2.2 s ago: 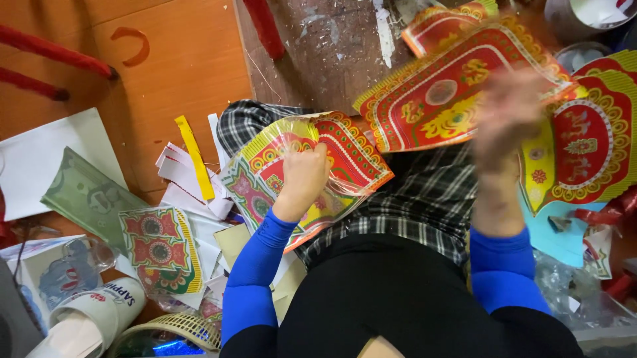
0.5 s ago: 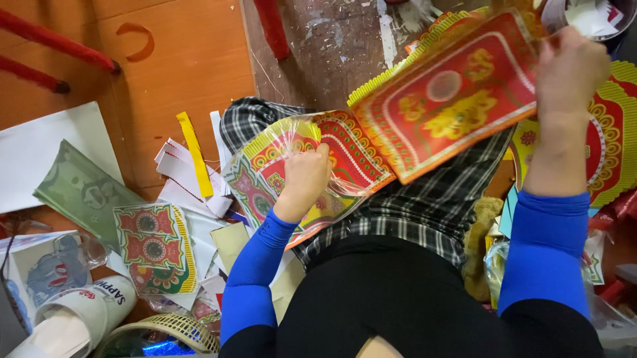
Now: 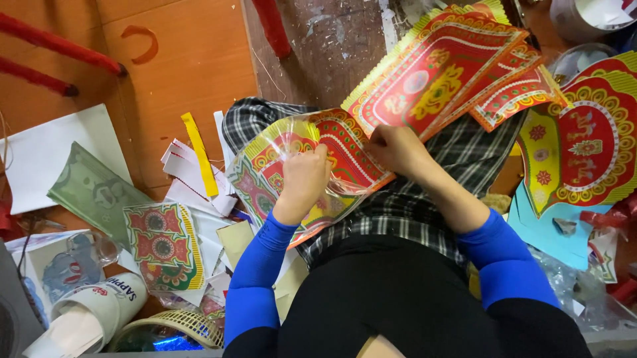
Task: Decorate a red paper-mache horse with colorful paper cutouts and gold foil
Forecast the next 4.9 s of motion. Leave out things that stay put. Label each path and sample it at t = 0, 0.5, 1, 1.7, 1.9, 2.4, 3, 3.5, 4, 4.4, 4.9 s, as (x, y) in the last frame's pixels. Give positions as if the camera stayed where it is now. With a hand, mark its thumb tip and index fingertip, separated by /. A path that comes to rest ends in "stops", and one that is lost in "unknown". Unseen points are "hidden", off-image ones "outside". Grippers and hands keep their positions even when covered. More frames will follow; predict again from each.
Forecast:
clear plastic bag of paper decorations: (296, 179) (294, 181) (296, 182) (299, 182) (300, 182) (279, 184) (283, 163) (182, 225) (166, 237) stops
red and yellow paper saddle sheet: (503, 72) (503, 72) (503, 72) (503, 72) (503, 72) (503, 72) (503, 72) (503, 72) (503, 72) (503, 72) (501, 40)
red and yellow paper saddle sheet: (428, 80) (428, 80) (428, 80) (428, 80) (428, 80) (428, 80) (428, 80) (428, 80) (428, 80) (428, 80) (450, 47)
red and yellow paper saddle sheet: (348, 151) (350, 155) (358, 145) (430, 74) (364, 69) (364, 69) (364, 69) (364, 69) (364, 69) (364, 69) (371, 62)
left hand: (326, 163)/(321, 156) (326, 162)/(321, 157) (327, 164)/(320, 162) (324, 158)/(320, 159) (325, 165)/(321, 160) (309, 141)/(295, 124) (247, 208)/(238, 201) (207, 280)/(203, 273) (200, 212)/(213, 212) (363, 116)/(360, 83) (370, 115)/(377, 96)
right hand: (370, 150)/(375, 145) (371, 140)/(366, 137) (401, 118)/(399, 113) (448, 77)/(445, 63) (369, 142)/(368, 129) (331, 207)/(315, 164) (322, 151)/(301, 119) (286, 200)/(261, 166) (348, 170)/(333, 159) (438, 153)/(430, 152) (406, 117)/(413, 115)

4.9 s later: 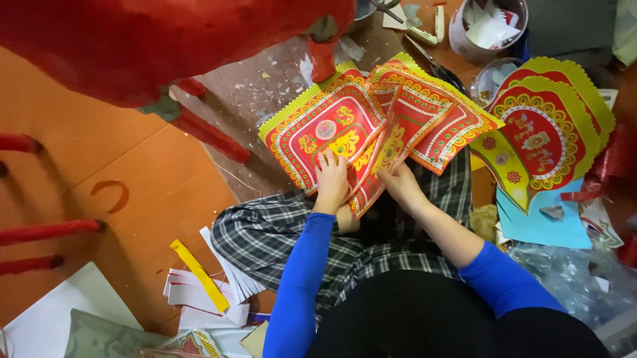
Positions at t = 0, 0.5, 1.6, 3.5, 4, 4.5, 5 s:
red and yellow paper saddle sheet: (453, 129) (441, 119) (429, 117) (480, 129) hidden hidden hidden
red and yellow paper saddle sheet: (403, 134) (392, 121) (392, 109) (547, 165) hidden hidden hidden
red and yellow paper saddle sheet: (373, 134) (368, 147) (366, 128) (283, 153) (314, 152) (281, 70) (301, 54)
red and yellow paper saddle sheet: (324, 131) (328, 129) (322, 130) (325, 181) (320, 236) (290, 164) (310, 159)
left hand: (340, 173)/(340, 156) (334, 173)/(331, 167) (354, 147)/(353, 144) (285, 217)/(282, 212) (242, 239)/(239, 232) (224, 214)/(231, 180) (256, 184)/(251, 175)
right hand: (370, 170)/(376, 165) (368, 165)/(374, 141) (360, 172)/(361, 153) (546, 169)/(575, 131) (344, 162)/(339, 158) (329, 117)/(327, 106) (351, 116)/(340, 95)

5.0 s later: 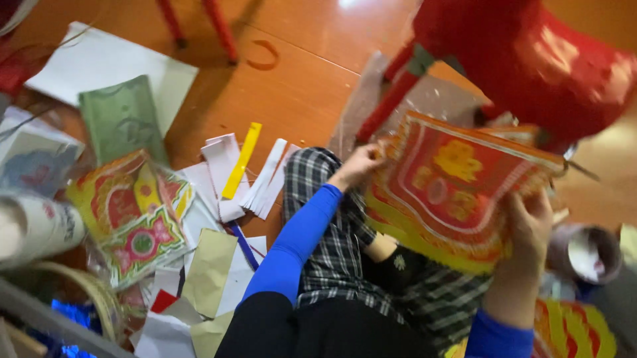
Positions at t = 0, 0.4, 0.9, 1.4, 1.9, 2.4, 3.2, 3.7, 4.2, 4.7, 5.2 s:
red and yellow paper saddle sheet: (513, 134) (461, 178) (441, 188) (417, 190) hidden hidden hidden hidden hidden hidden hidden
red and yellow paper saddle sheet: (446, 189) (455, 178) (434, 186) (413, 191) (404, 192) stops
wooden glue stick: (582, 171) (582, 171) (582, 171) (582, 171) (569, 158) (527, 169) (607, 226) (416, 222) (423, 231) (495, 205) (588, 172)
left hand: (386, 161)/(387, 153) (391, 158)/(392, 144) (390, 158)/(389, 151) (382, 171)/(378, 157) (370, 174)/(367, 161) (370, 173)/(367, 156) (385, 202)/(398, 164) (376, 210)/(391, 170) (375, 210)/(391, 169) (375, 209)/(391, 168) (382, 204)/(392, 163)
right hand: (512, 197)/(520, 180) (496, 202)/(515, 190) (480, 195)/(486, 195) (472, 203)/(475, 209) (590, 177)/(590, 173) (549, 177)/(553, 172) (585, 242)/(597, 233) (450, 227)/(444, 221) (455, 230)/(451, 227) (459, 209)/(457, 204) (594, 181)/(586, 182)

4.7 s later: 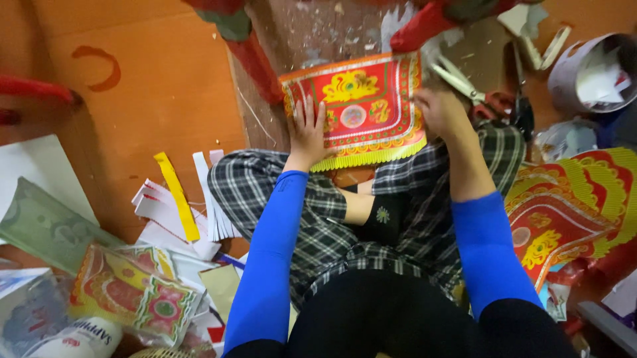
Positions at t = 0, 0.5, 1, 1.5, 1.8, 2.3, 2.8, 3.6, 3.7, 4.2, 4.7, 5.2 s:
wooden glue stick: (461, 63) outside outside outside outside hidden outside (424, 77) (489, 34) (403, 29) (328, 32) (531, 16)
wooden glue stick: hidden hidden hidden hidden outside outside outside (417, 58) (472, 3) (393, 3) (318, 3) outside
left hand: (336, 150)/(323, 101) (340, 139)/(322, 92) (339, 137)/(318, 88) (297, 100)/(293, 95) (271, 101)/(235, 78) (277, 98)/(256, 79) (271, 93)/(253, 74) (276, 89)/(253, 70) (276, 90)/(252, 72) (277, 90)/(253, 71) (277, 88)/(255, 68) (274, 87)/(252, 72)
right hand: (417, 103)/(412, 97) outside outside (479, 22)/(480, 18) outside (275, 58)/(261, 40) (334, 62)/(327, 45) (408, 73)/(412, 61) (439, 72)/(441, 63) (392, 86)/(407, 56) (345, 83)/(351, 63) (476, 73)/(481, 68)

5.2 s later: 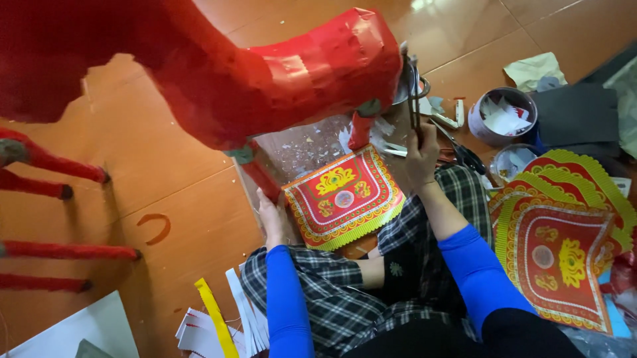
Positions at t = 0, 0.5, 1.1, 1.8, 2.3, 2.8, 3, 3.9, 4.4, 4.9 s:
wooden glue stick: (408, 89) (417, 97) hidden hidden hidden (408, 110) stops
gray scalloped paper cutout: hidden hidden hidden hidden hidden hidden hidden (276, 302) (305, 263) (302, 234)
gray scalloped paper cutout: hidden hidden hidden hidden hidden hidden hidden (276, 278) (309, 255) (217, 238)
stack of rounded yellow and red paper decorations: (572, 184) (572, 184) (572, 184) (586, 195) (562, 205) (546, 205) stops
left hand: (284, 191)/(268, 186) (285, 203)/(271, 197) (286, 203)/(260, 196) (286, 231)/(277, 217) (292, 231)/(290, 226) (300, 231)/(296, 225) (331, 233)/(327, 221) (287, 302)/(270, 283) (302, 285)/(283, 271) (217, 260)/(215, 257)
right hand: (410, 133)/(411, 130) (426, 108)/(430, 105) (395, 191)/(395, 184) (519, 168)/(514, 162) (508, 165)/(508, 168) (556, 155)/(555, 154) (475, 181)/(476, 180) (307, 324)/(314, 326) (310, 284)/(306, 275) (313, 237)/(311, 225)

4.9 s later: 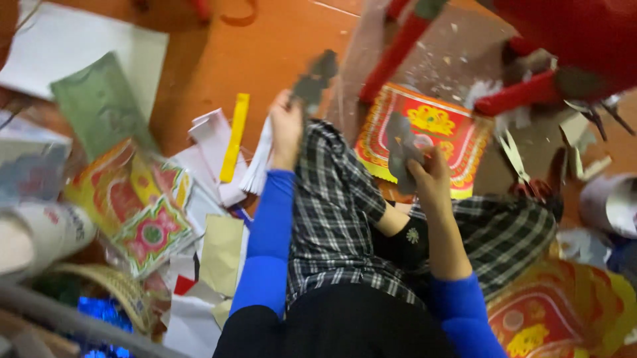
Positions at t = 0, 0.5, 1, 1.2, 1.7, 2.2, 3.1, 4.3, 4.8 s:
red and yellow paper saddle sheet: (426, 139) (426, 139) (426, 139) (426, 139) (426, 139) (426, 159) (400, 166) (494, 52) (504, 48)
gray scalloped paper cutout: (402, 151) (428, 134) (430, 142) (433, 134) (436, 143) (436, 146) (411, 168) (527, 53) (540, 48)
left hand: (302, 105)/(302, 101) (418, 131)/(427, 114) (430, 142)/(444, 115) (424, 148)/(441, 116) (415, 146)/(425, 125) (382, 133)/(382, 123) (387, 137)/(387, 123) outside outside
right hand: (406, 161)/(415, 150) (423, 145)/(422, 142) (429, 152)/(440, 145) (419, 167)/(423, 148) (382, 176)/(386, 170) (418, 166)/(417, 162) (360, 202)/(357, 172) outside outside

